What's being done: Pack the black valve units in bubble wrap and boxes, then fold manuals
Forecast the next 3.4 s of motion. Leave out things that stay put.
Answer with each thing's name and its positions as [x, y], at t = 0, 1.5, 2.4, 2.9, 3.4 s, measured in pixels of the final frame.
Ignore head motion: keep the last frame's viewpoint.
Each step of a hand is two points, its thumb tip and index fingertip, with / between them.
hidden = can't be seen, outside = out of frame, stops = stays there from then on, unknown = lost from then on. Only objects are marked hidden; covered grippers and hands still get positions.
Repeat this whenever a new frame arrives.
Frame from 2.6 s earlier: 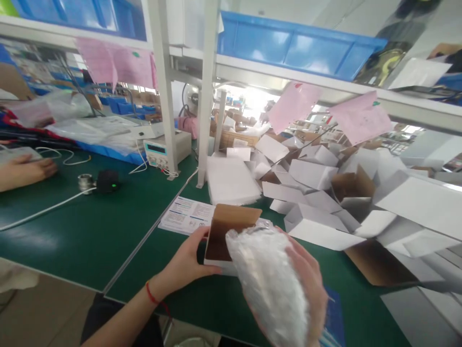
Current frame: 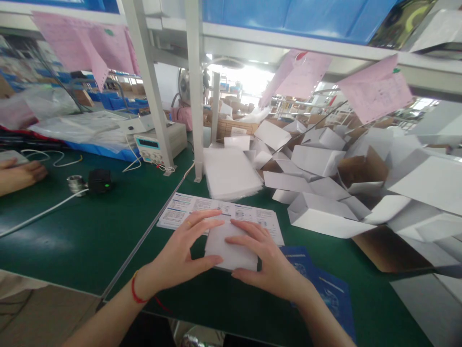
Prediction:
white cardboard box: [231, 246] [383, 276] hidden hidden hidden
black valve unit with cable: [97, 180] hidden [96, 183] [106, 210] [169, 255]
left hand: [219, 254]/[222, 234] [192, 257]/[204, 247] [105, 186]/[100, 176] [123, 214]/[116, 197] [178, 275]/[170, 234]
right hand: [235, 271]/[226, 246] [365, 286]/[385, 266] unknown

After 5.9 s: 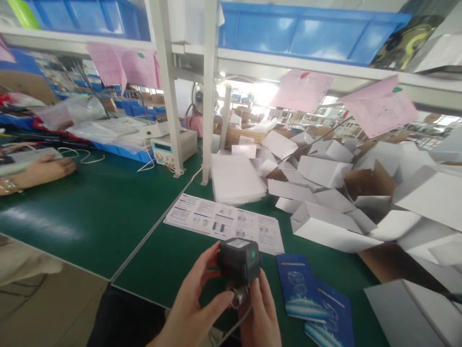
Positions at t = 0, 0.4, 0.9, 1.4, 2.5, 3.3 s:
black valve unit with cable: [239, 264] [215, 279] [204, 291] [199, 274] [215, 275] [265, 263]
left hand: [229, 286]/[220, 246] [217, 292]/[215, 244] [214, 284]/[212, 272] [209, 272]/[202, 257] [215, 249]/[217, 262] [238, 189]/[236, 182]
right hand: [246, 280]/[239, 259] [226, 299]/[239, 263] [254, 277]/[242, 276] [245, 297]/[250, 324] [241, 291]/[230, 270] [269, 285]/[267, 275]

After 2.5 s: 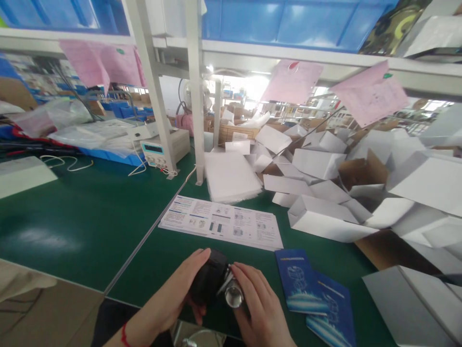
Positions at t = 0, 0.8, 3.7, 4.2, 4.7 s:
black valve unit with cable: [213, 279] [264, 262] hidden [228, 272] [232, 264]
bubble wrap bag: hidden [235, 175] hidden [248, 279] [259, 267]
left hand: [212, 252]/[216, 264] [233, 187]/[230, 180] unknown
right hand: [241, 293]/[228, 272] [269, 284]/[267, 273] unknown

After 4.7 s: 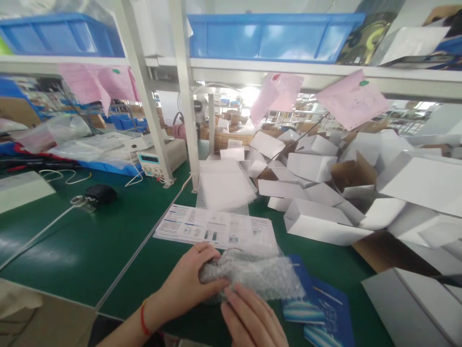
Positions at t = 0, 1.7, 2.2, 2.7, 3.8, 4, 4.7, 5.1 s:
black valve unit with cable: [225, 273] hidden hidden [241, 288] [220, 274] [224, 272] hidden hidden
bubble wrap bag: [253, 275] hidden hidden [240, 284] [220, 269] [224, 268] hidden hidden
white cardboard box: [279, 194] [266, 192] [211, 245] [219, 251] [224, 264] [227, 263] [225, 279] [225, 295]
left hand: [224, 282]/[220, 269] [266, 184]/[277, 183] [225, 272]/[241, 252] [196, 255]/[188, 268] [228, 298]/[223, 287] [225, 296]/[222, 292] [205, 291]/[212, 283] [207, 321]/[218, 279]

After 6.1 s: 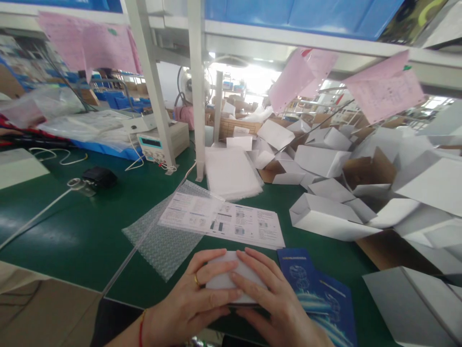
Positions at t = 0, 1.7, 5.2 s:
white cardboard box: [234, 280] [399, 294] hidden
black valve unit with cable: [97, 178] hidden [192, 263]
right hand: [245, 299]/[231, 280] [397, 297]/[422, 286] [209, 302]/[218, 269]

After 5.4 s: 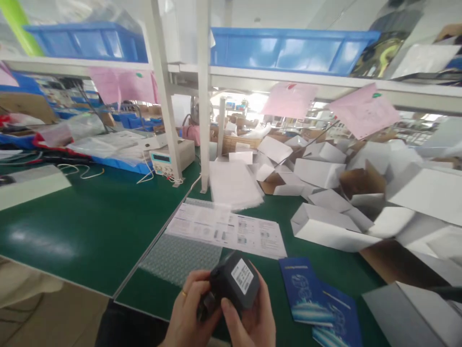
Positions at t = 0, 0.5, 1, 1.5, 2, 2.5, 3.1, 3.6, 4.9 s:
black valve unit with cable: [233, 282] [237, 287] [234, 298] [230, 306] [229, 285] [234, 282] stops
left hand: [215, 301]/[215, 294] [229, 307]/[222, 267] [234, 324]/[230, 264] [231, 322]/[227, 273] [233, 306]/[225, 258] [227, 306]/[225, 261] [218, 282]/[233, 280] [219, 277]/[227, 284] [220, 273]/[228, 283]
right hand: [226, 296]/[244, 267] [237, 306]/[242, 262] [230, 320]/[244, 264] [227, 320]/[234, 278] [229, 296]/[240, 259] [239, 284]/[243, 261] [229, 290]/[241, 260] [229, 290]/[241, 260] [229, 294]/[241, 259]

